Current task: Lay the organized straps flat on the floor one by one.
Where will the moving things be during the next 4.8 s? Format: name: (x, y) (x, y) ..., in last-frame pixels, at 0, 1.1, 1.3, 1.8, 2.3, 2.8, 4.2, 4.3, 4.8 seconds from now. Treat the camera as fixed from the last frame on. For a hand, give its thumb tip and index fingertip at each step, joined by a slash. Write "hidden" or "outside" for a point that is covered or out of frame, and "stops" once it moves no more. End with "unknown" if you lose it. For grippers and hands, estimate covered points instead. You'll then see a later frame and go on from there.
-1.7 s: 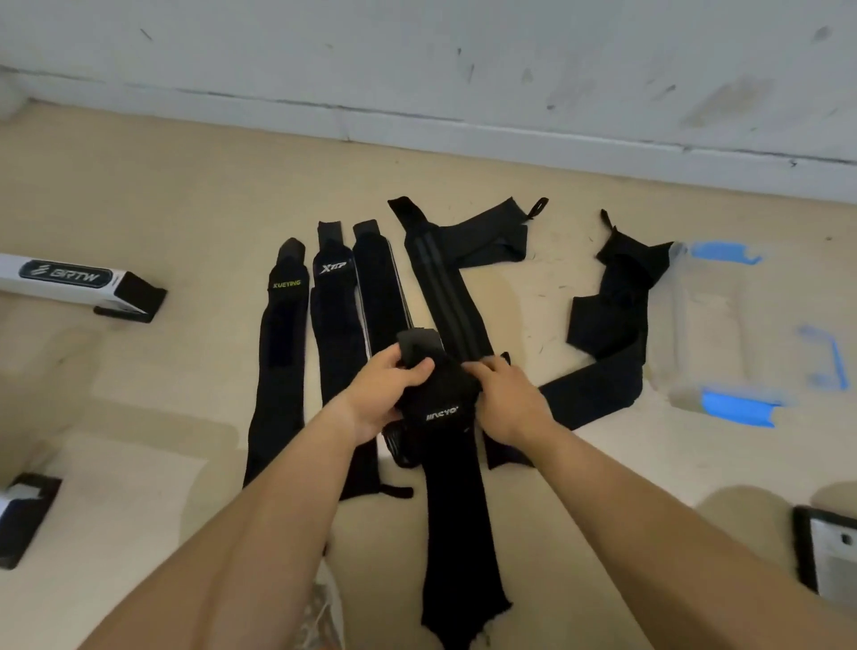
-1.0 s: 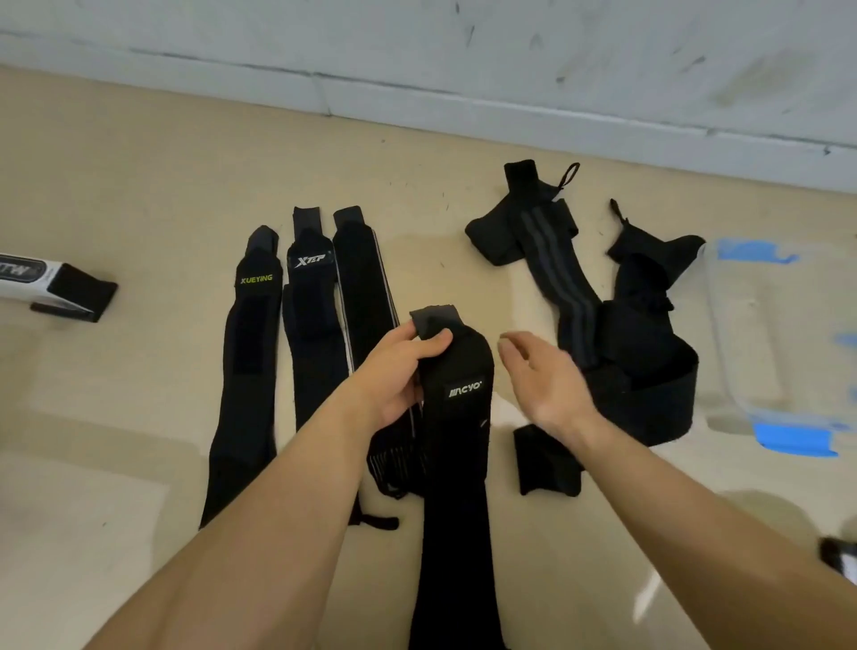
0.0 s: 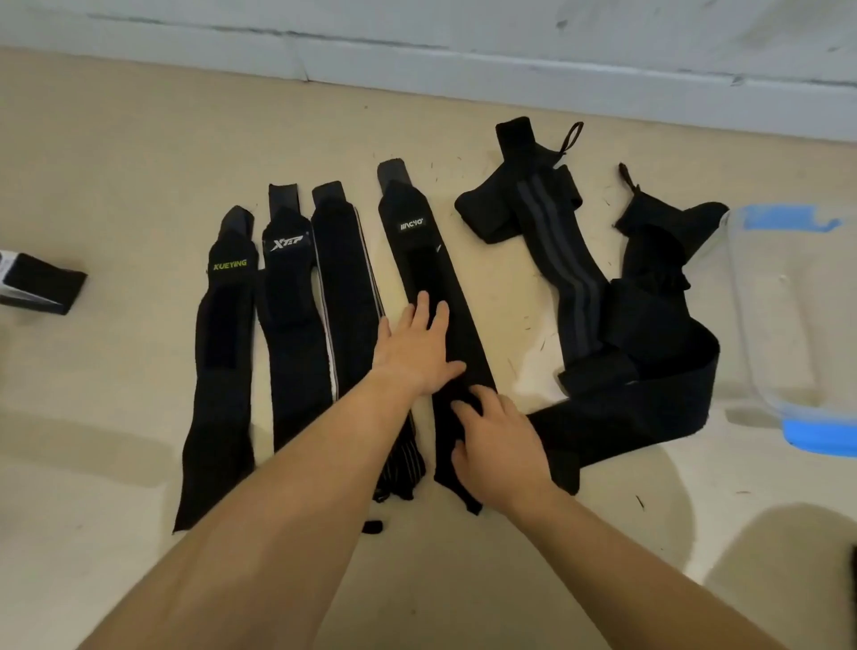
black BOKEERSI wrist strap: (643, 402) (710, 443) (726, 461) (731, 502) (724, 508) outside outside outside outside
black wrist strap with gray stripes: (568, 268) (568, 268) (568, 268) (568, 268) (568, 268) (568, 268) (568, 268) (568, 268) (568, 297)
left hand: (461, 362)/(441, 297) (565, 507)/(541, 463) (548, 535)/(541, 486) (549, 578)/(530, 534) (583, 554)/(569, 549) (625, 368)/(614, 393) (526, 413)/(545, 387) (535, 406)/(546, 382) (480, 337)/(493, 329)
right hand: (455, 436)/(452, 391) (618, 510)/(609, 452) (608, 518)/(601, 470) (614, 549)/(575, 475) (612, 566)/(564, 489) (631, 522)/(614, 514) (624, 602)/(626, 565) (635, 566)/(629, 540) (582, 458)/(592, 422)

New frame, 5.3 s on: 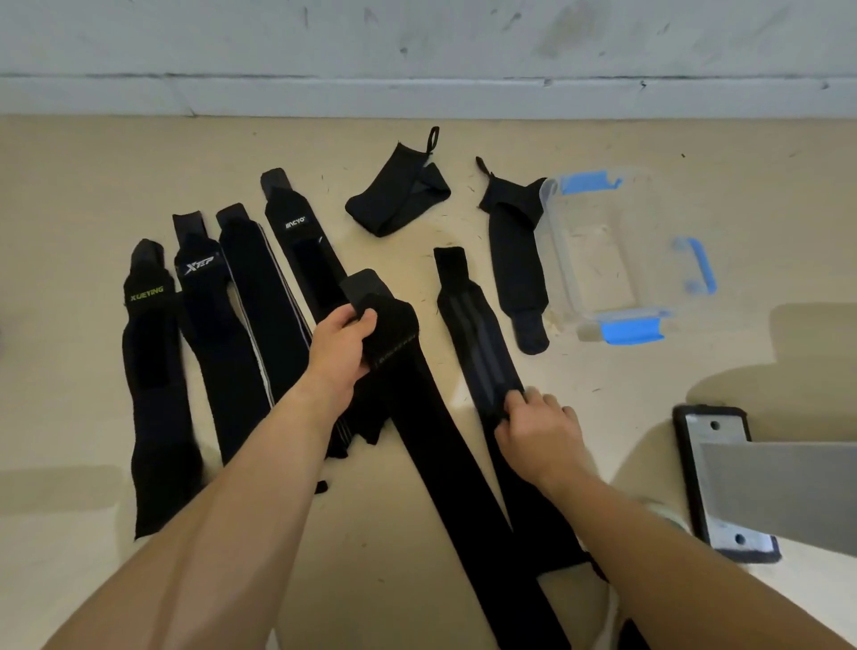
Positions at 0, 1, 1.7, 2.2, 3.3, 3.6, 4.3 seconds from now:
black BOKEERSI wrist strap: (445, 462) (432, 481) hidden hidden hidden (380, 476) (389, 263)
black wrist strap with gray stripes: (498, 395) (501, 437) (457, 127) (417, 164) hidden hidden hidden
left hand: (371, 314)/(378, 305) (374, 307)/(391, 295) (301, 88)/(369, 94) (286, 165)/(323, 141) (300, 178)/(327, 193) (330, 179)/(331, 182) (374, 258)/(361, 233)
right hand: (507, 425)/(517, 424) (451, 352)/(429, 315) (472, 216)/(387, 174) (383, 297)/(319, 236) (344, 390)/(355, 381) (423, 459)/(426, 438) (417, 320)/(430, 298)

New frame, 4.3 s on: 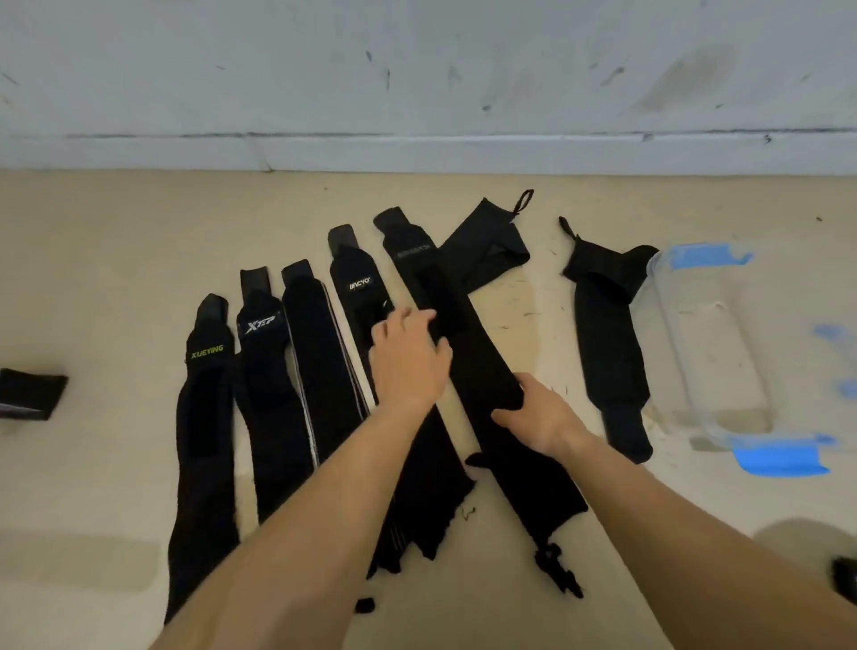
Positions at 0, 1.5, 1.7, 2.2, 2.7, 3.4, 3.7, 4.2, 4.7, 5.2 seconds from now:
black BOKEERSI wrist strap: (482, 382) (436, 346) stops
black XUEYING wrist strap: (485, 247) (493, 251) (517, 282) (561, 394) outside outside outside outside outside outside
left hand: (446, 336)/(432, 305) (498, 406)/(490, 354) (496, 407)/(490, 352) (512, 332)/(515, 338) (524, 444)/(543, 390) (472, 386)/(549, 394) (495, 411)/(547, 390) (467, 393)/(504, 382) (423, 342)/(448, 345) (469, 342)/(511, 349)
right hand: (491, 411)/(505, 381) (489, 291)/(489, 257) (528, 321)/(519, 303) (581, 330)/(560, 342) (617, 407)/(627, 373) (565, 432)/(581, 452) (548, 425)/(566, 456) (569, 396)/(568, 431) (605, 416)/(573, 434) (533, 417)/(524, 397)

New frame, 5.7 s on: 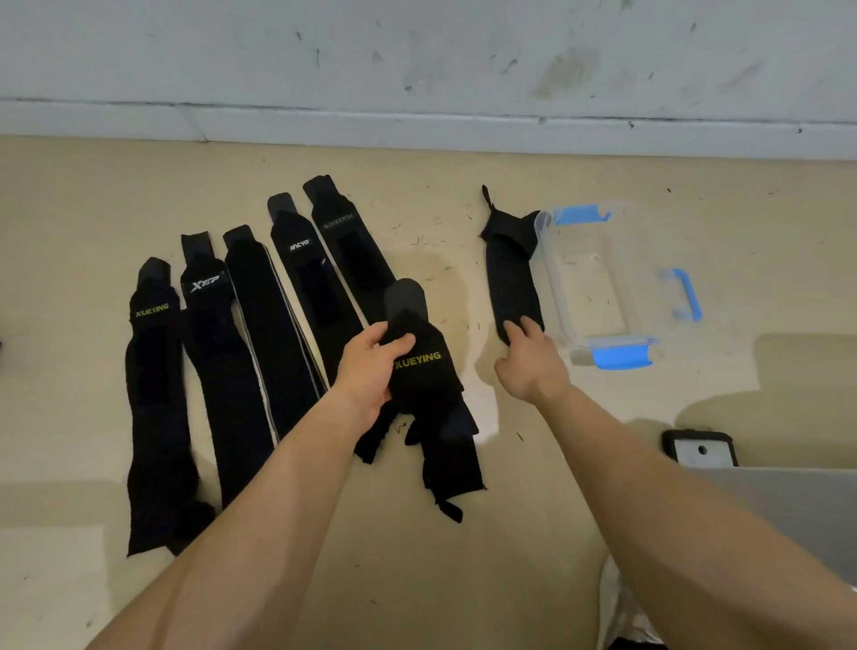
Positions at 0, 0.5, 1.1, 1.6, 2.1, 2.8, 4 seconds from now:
black XUEYING wrist strap: (431, 386) (432, 392) (427, 395) (424, 395) (447, 389) (406, 275) (239, 366)
black XUEYING wrist strap: (512, 271) (474, 316) (491, 318) (492, 308) (481, 319) (550, 246) (400, 245)
left hand: (411, 339)/(408, 322) (409, 339)/(405, 327) (398, 339)/(395, 332) (395, 336)/(393, 328) (449, 338)/(456, 330) (397, 102)/(449, 94) outside
right hand: (504, 362)/(508, 322) (506, 409)/(483, 364) (516, 399)/(506, 392) (510, 339)/(511, 345) (488, 289)/(486, 295) (650, 108)/(593, 120) (315, 128)/(133, 129)

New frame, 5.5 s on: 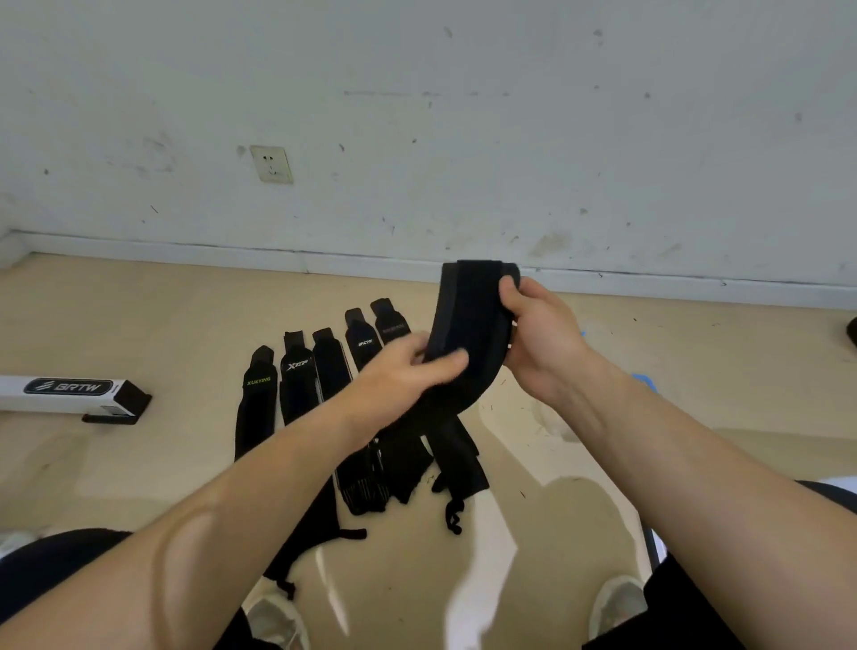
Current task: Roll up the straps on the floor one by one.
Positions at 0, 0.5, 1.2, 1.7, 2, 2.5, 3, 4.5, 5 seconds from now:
black XUEYING wrist strap: (469, 335) (428, 405) (422, 369) (428, 392) (458, 410) (423, 381) (439, 403) (452, 400) (447, 402)
black XUEYING wrist strap: (479, 335) (438, 405) (439, 382) (433, 385) (460, 403) (427, 381) (441, 403) (455, 400) (449, 402)
left hand: (462, 354)/(465, 350) (424, 341)/(436, 338) (414, 338)/(428, 337) (375, 316)/(398, 313) (391, 337)/(423, 294) (395, 290)/(391, 292) (410, 306)/(404, 294) (410, 309)/(396, 306) (421, 314)/(416, 306)
right hand: (502, 281)/(480, 282) (447, 338)/(439, 341) (468, 337)/(440, 323) (453, 316)/(448, 323) (456, 302)/(447, 310) (448, 300)/(438, 331) (444, 311)/(448, 343) (460, 302)/(454, 303) (457, 305)/(459, 306)

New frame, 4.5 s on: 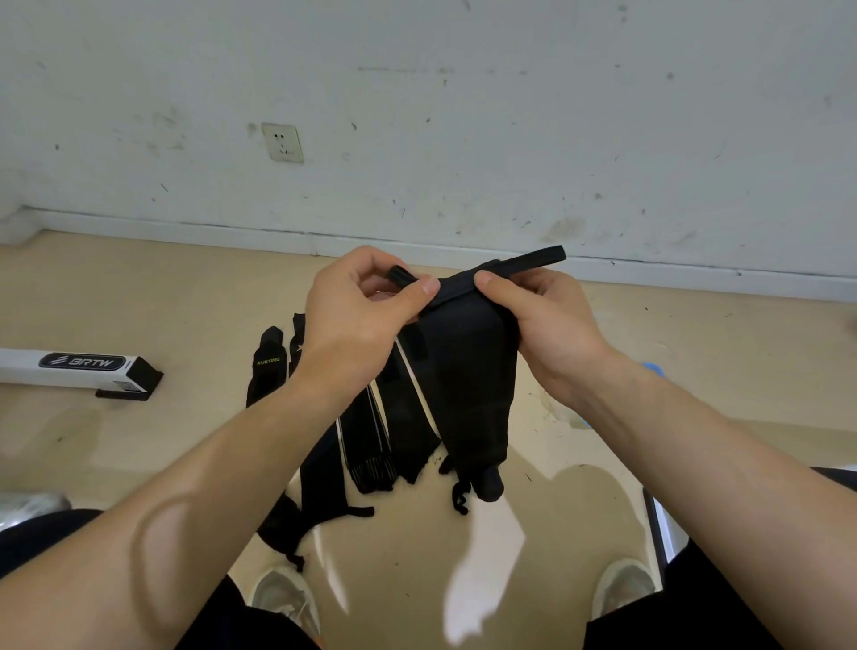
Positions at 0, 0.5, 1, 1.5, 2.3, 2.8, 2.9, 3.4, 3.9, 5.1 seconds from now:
black XUEYING wrist strap: (469, 375) (463, 378) (450, 379) (433, 389) (442, 396) (442, 392) (445, 392) (440, 395) (423, 385) (456, 380)
black XUEYING wrist strap: (471, 375) (466, 378) (453, 379) (436, 389) (445, 396) (444, 392) (448, 392) (443, 395) (426, 385) (459, 380)
left hand: (428, 283)/(415, 280) (440, 288)/(435, 280) (450, 304)/(442, 288) (433, 301)/(428, 290) (455, 329)/(435, 305) (457, 329)/(427, 307) (463, 334)/(432, 309) (434, 303)/(441, 302) (433, 334)/(428, 301) (437, 337)/(454, 307)
right hand: (479, 277)/(471, 280) (476, 280)/(477, 282) (475, 276)/(490, 263) (448, 298)/(444, 279) (453, 307)/(469, 299) (466, 303)/(456, 304) (468, 309)/(460, 307) (465, 316)/(457, 305) (456, 319)/(451, 312) (467, 323)/(465, 308)

